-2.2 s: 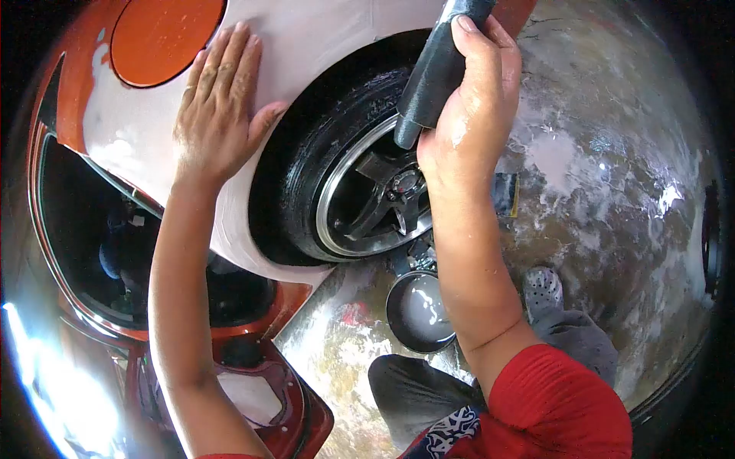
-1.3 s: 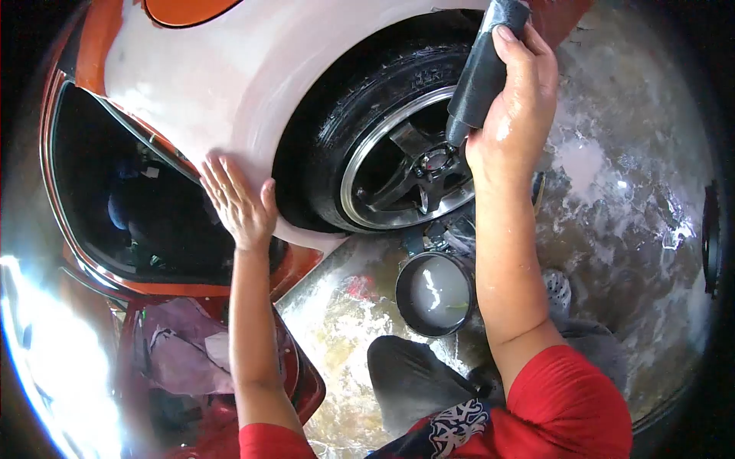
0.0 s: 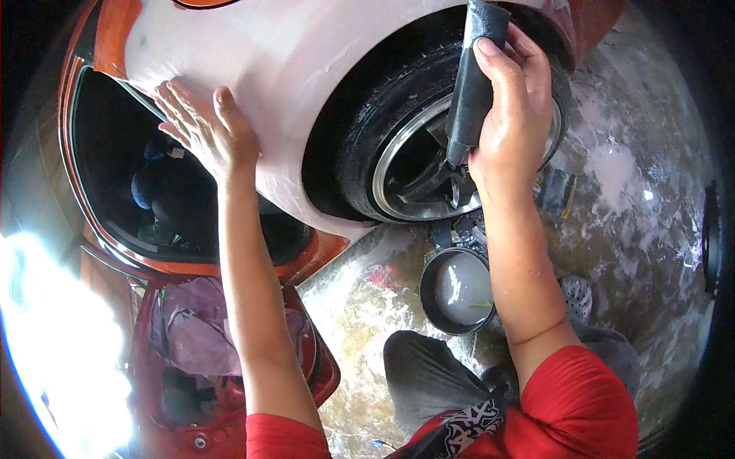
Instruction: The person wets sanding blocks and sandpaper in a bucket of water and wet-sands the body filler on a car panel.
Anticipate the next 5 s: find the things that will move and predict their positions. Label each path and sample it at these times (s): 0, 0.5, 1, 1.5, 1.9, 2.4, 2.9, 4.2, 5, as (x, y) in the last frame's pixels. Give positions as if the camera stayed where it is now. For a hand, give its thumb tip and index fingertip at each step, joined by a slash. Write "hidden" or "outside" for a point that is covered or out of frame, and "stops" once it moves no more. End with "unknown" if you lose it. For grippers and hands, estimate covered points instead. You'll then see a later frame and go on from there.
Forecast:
black sandpaper sheet with yellow backing: (474, 75) (467, 85) (459, 115) (394, 251) (406, 261) (416, 269) (402, 272) (264, 172) (274, 205)
black rectangular sanding block: (472, 85) (465, 94) (458, 123) (394, 251) (406, 261) (416, 269) (402, 272) (264, 172) (274, 205)
left hand: (222, 88)/(170, 79) (263, 127)/(204, 114) (311, 182)/(259, 178) (376, 231)/(339, 230) (465, 313)/(467, 311) (408, 275)/(424, 272) (380, 269)/(393, 266) (278, 157)/(257, 178) (282, 192)/(272, 215)
right hand: (491, 47)/(496, 26) (477, 60)/(485, 37) (466, 90)/(478, 57) (401, 259)/(399, 234) (456, 281)/(463, 283) (415, 269)/(416, 251) (429, 263)/(429, 247) (210, 133)/(198, 138) (210, 128)/(196, 136)

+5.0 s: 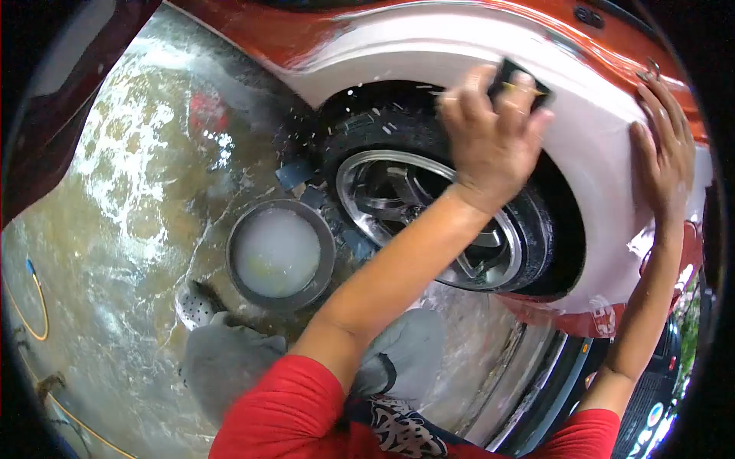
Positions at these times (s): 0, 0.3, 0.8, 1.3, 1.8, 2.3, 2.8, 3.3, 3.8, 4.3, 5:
black sandpaper sheet with yellow backing: (520, 85) (292, 65) (293, 65) (330, 58) (352, 60) (461, 71) (305, 75) (258, 69) (290, 92) (274, 80) (280, 72)
black rectangular sanding block: (520, 85) (292, 65) (293, 65) (330, 58) (352, 60) (461, 71) (305, 75) (258, 69) (290, 92) (274, 80) (280, 72)
left hand: (531, 107)/(510, 72) (301, 52)/(290, 59) (302, 56)/(291, 62) (351, 55)/(322, 54) (369, 58)/(341, 58) (492, 92)/(449, 70) (309, 70)/(297, 77) (259, 68)/(261, 69) (271, 88)/(277, 87) (255, 80)/(264, 80) (281, 70)/(277, 73)
right hand: (643, 119)/(643, 84) (647, 118)/(646, 81) (648, 123)/(647, 87) (646, 115)/(645, 78) (644, 115)/(646, 79) (646, 116)/(644, 82) (638, 130)/(646, 93) (655, 149)/(666, 136) (653, 151)/(662, 126) (651, 149)/(659, 122) (652, 141)/(656, 111)

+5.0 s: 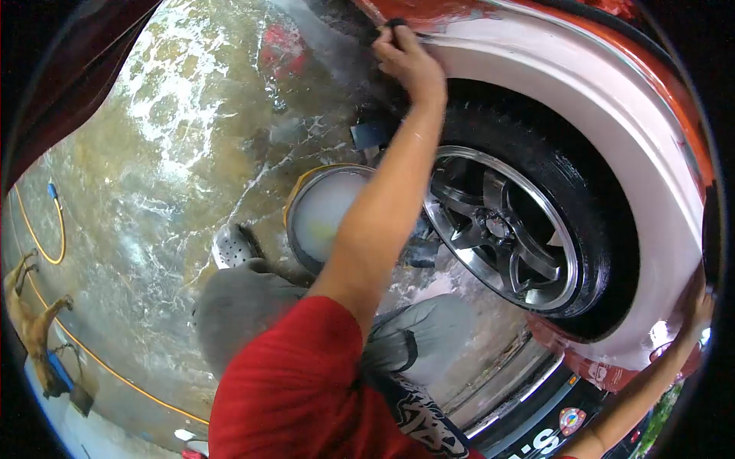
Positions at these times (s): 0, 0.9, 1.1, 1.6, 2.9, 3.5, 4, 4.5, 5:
black sandpaper sheet with yellow backing: (396, 31) (402, 50) (401, 49) (409, 50) (390, 47) (429, 42) (496, 63) (596, 110) (625, 142)
black rectangular sanding block: (396, 31) (402, 50) (401, 49) (409, 50) (390, 47) (429, 42) (496, 63) (596, 110) (625, 142)
left hand: (401, 30)/(391, 30) (417, 44)/(394, 46) (410, 46)/(393, 46) (418, 48)/(404, 52) (395, 41)/(393, 45) (452, 41)/(427, 38) (529, 74)/(496, 56) (608, 147)/(596, 126) (632, 167)/(623, 131)

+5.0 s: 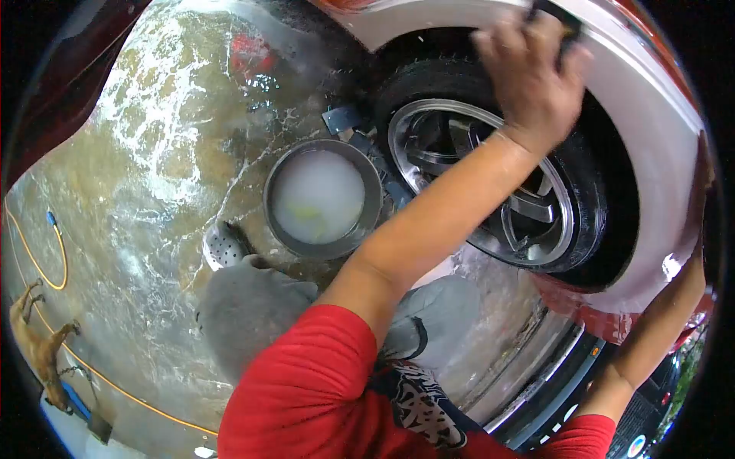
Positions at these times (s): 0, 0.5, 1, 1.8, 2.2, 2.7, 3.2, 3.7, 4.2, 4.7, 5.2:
black sandpaper sheet with yellow backing: (556, 25) (388, 8) (347, 16) (344, 201) (341, 203) (338, 206) (335, 208) (329, 193) (348, 178) (374, 160) (377, 149)
black rectangular sanding block: (556, 25) (388, 7) (349, 15) (354, 205) hidden hidden hidden hidden hidden (323, 202) (323, 202)
left hand: (576, 50)/(546, 13) (407, 4)/(373, 2) (343, 12)/(339, 19) (386, 184)/(358, 176) (306, 201)/(290, 188) (321, 197)/(314, 175) (332, 197)/(332, 185) (315, 166)/(320, 159) (352, 189)/(344, 178) (322, 153)/(301, 134) (373, 176)/(360, 158)

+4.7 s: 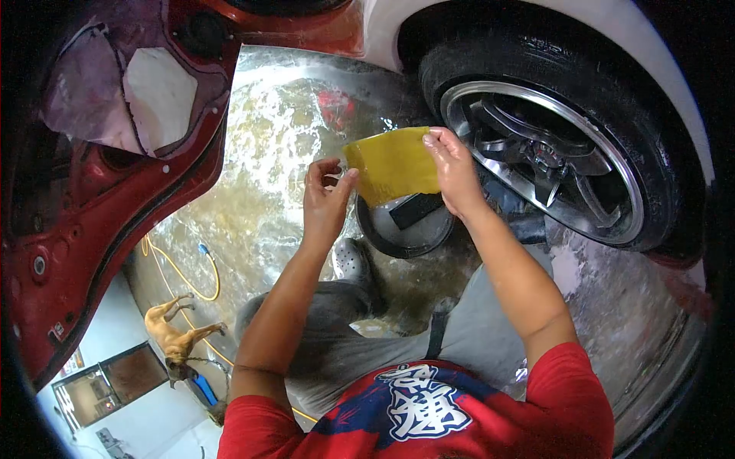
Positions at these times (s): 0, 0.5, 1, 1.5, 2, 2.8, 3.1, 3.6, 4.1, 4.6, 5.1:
black sandpaper sheet with yellow backing: (393, 164) (377, 156) (381, 179) (380, 188) (386, 187) (388, 199) (399, 179) (391, 138) (412, 164) (409, 202) (414, 193)
left hand: (347, 171)/(338, 162) (375, 176)/(375, 166) (365, 173)/(360, 156) (362, 171)/(363, 166) (360, 168)/(362, 158) (366, 170)/(371, 168) (373, 150)/(378, 145) (375, 113)/(381, 111) (413, 136)/(417, 135) (402, 198)/(405, 195) (397, 189)/(413, 178)
right hand: (426, 137)/(417, 139) (386, 186)/(377, 156) (406, 158)/(386, 166) (381, 184)/(383, 176) (387, 179)/(384, 176) (399, 167)/(406, 178) (406, 160)/(416, 175) (400, 153)/(400, 157) (393, 187)/(418, 146) (395, 217)/(406, 199) (411, 210)/(413, 196)

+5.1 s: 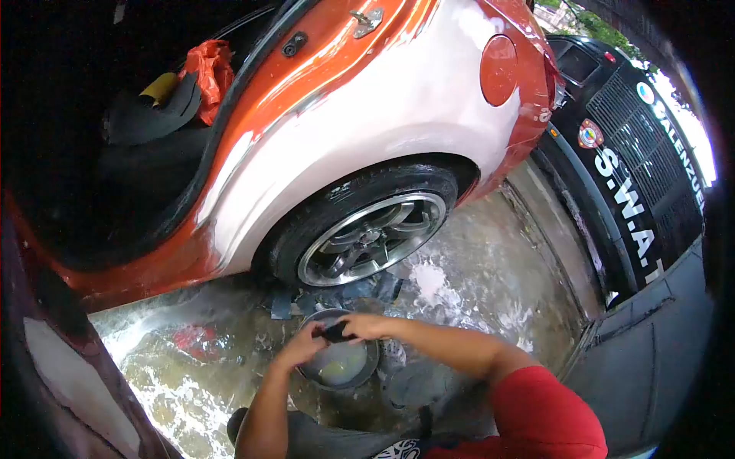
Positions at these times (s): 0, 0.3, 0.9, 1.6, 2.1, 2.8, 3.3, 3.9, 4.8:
black sandpaper sheet with yellow backing: (335, 333) (341, 323) (459, 5) (420, 69) (438, 41) (327, 304) (333, 326) (305, 286) (314, 343)
left hand: (327, 340)/(324, 327) (337, 333)/(336, 326) (315, 319)/(293, 304) (316, 319)/(296, 302) (316, 319)/(299, 305) (306, 301)/(305, 306) (338, 300)/(324, 272) (488, 70)/(508, 34) (488, 87)/(490, 39)
right hand: (346, 342)/(335, 337) (347, 337)/(347, 333) (472, 24)/outside (438, 77)/(414, 56) (457, 54)/(436, 28) (341, 296)/(340, 292) (335, 338)/(331, 340) (311, 301)/(312, 310) (319, 347)/(317, 350)

